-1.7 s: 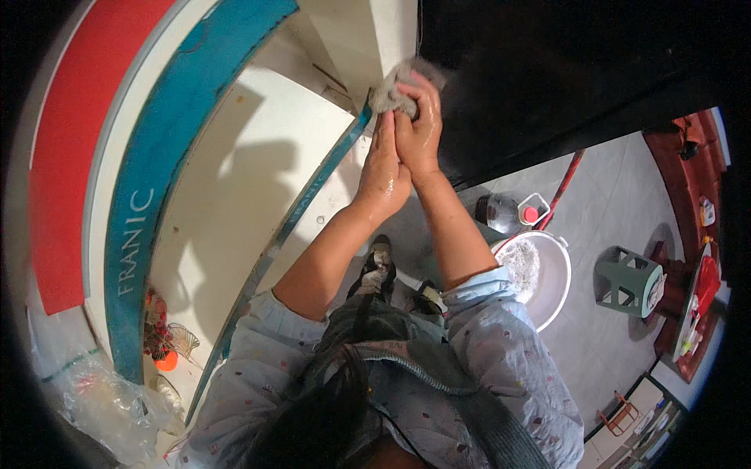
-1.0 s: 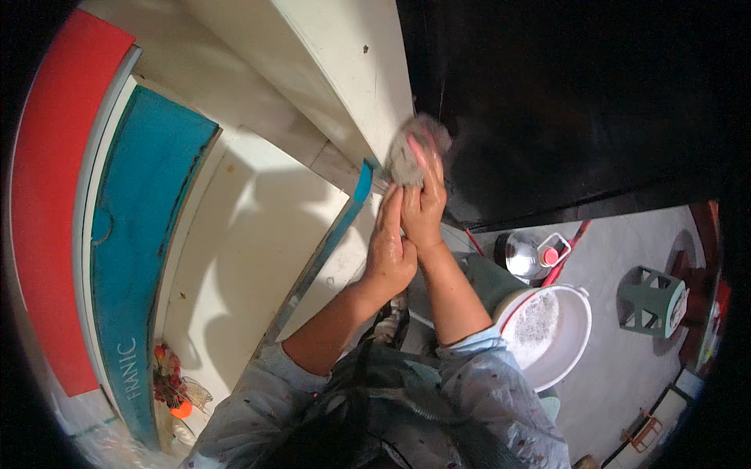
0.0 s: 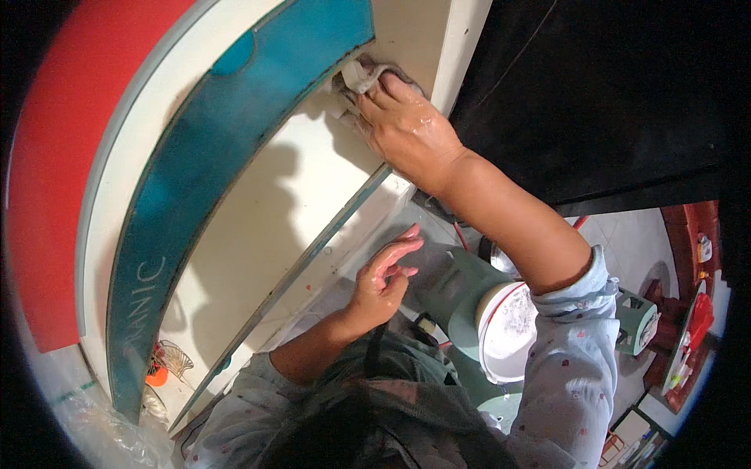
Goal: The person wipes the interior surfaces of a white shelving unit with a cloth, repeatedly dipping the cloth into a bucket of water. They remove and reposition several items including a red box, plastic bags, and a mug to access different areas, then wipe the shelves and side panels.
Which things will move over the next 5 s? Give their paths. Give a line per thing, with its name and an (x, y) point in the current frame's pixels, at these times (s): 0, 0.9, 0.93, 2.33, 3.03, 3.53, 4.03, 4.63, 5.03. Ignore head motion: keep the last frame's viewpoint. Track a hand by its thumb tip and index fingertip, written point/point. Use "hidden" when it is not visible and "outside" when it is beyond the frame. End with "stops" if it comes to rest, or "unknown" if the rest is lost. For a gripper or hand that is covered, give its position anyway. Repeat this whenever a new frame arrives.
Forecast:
gray cleaning cloth: (370, 84) (368, 61) (374, 78) (267, 201) (236, 232) (219, 250) (207, 273) (195, 299) (189, 315)
left hand: (401, 273)/(419, 242) (424, 261)/(437, 243) (424, 261)/(437, 243) (284, 280)/(261, 240) (238, 291)/(224, 255) (207, 307)/(177, 282) (202, 326)/(177, 305) (195, 349)/(174, 333) (192, 359)/(168, 348)
right hand: (382, 129)/(381, 120) (400, 120)/(392, 97) (404, 131)/(397, 111) (288, 221)/(274, 204) (246, 136)/(247, 115) (210, 253)/(204, 250) (237, 159)/(236, 146) (169, 262)/(162, 260) (195, 311)/(189, 321)

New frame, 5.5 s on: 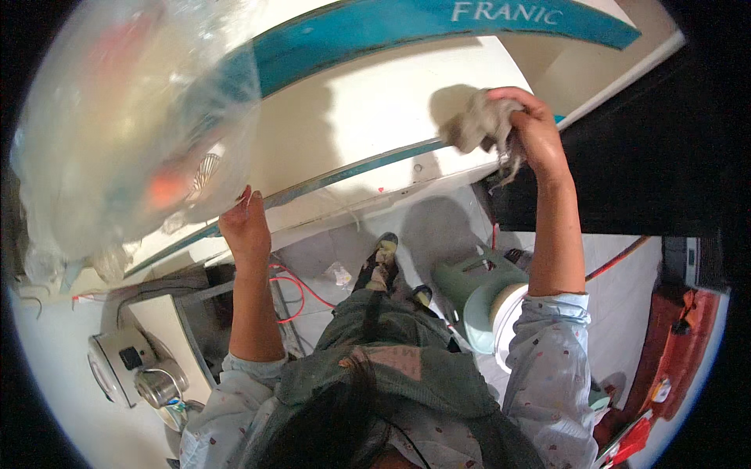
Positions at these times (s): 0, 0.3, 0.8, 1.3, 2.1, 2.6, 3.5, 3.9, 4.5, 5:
gray cleaning cloth: (483, 123) (445, 102) (348, 181) (377, 167) (329, 115) (309, 94) (423, 75) (475, 73) (326, 90) (292, 118)
left hand: (252, 196)/(238, 171) (270, 201)/(257, 175) (263, 184)/(256, 157) (344, 134)/(336, 107) (280, 125)/(264, 105) (308, 90)/(309, 70) (362, 69)/(364, 50) (449, 98)/(463, 86) (280, 142)/(291, 116) (278, 163)/(285, 133)
right hand: (504, 124)/(484, 103) (463, 115)/(471, 89) (306, 187)/(294, 163) (357, 106)/(366, 110) (265, 109)/(258, 100) (317, 82)/(316, 67) (371, 70)/(372, 50) (478, 105)/(473, 80) (308, 125)/(304, 113) (303, 154)/(293, 134)

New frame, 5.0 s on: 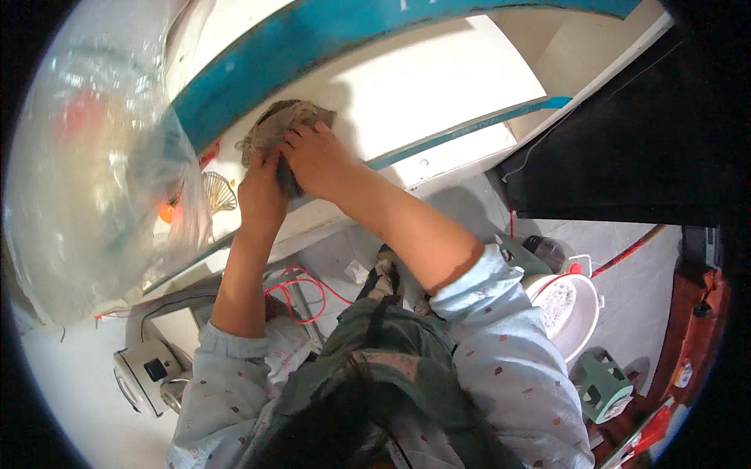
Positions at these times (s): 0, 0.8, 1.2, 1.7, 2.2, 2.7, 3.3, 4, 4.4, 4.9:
gray cleaning cloth: (285, 131) (302, 130) (303, 168) (505, 309) (526, 305) (534, 323) (542, 317) (558, 315) (540, 317) (540, 311)
left hand: (276, 178)/(279, 147) (295, 122)/(296, 111) (290, 191)/(293, 185) (512, 279)/(513, 276) (538, 312)/(520, 298) (543, 300)/(543, 310) (549, 307)/(536, 305) (552, 289)/(539, 299) (552, 301)/(550, 306) (558, 304)/(551, 311)
right hand: (301, 165)/(289, 147) (311, 120)/(309, 109) (319, 180)/(317, 175) (536, 300)/(534, 296) (524, 308)/(532, 299) (548, 324)/(541, 326) (556, 305)/(562, 305) (582, 315)/(574, 311) (544, 320)/(547, 313) (565, 307)/(554, 292)

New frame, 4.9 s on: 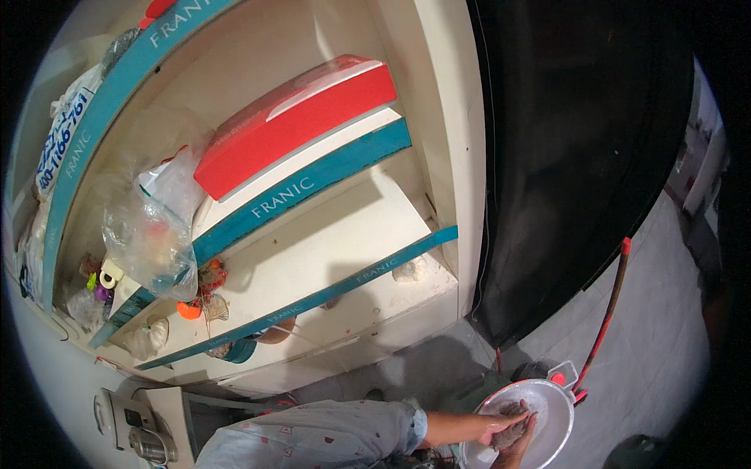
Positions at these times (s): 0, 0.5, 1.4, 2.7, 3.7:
gray cleaning cloth: (510, 427) hidden hidden (507, 394) (392, 146)
left hand: (530, 416)/(530, 425) (521, 429)/(522, 409) (543, 426)/(544, 430) (501, 398)/(491, 400) (308, 339)/(309, 345)
right hand: (536, 416)/(522, 405) (533, 405)/(526, 409) (553, 417)/(549, 404) (504, 398)/(517, 383) (385, 145)/(404, 140)

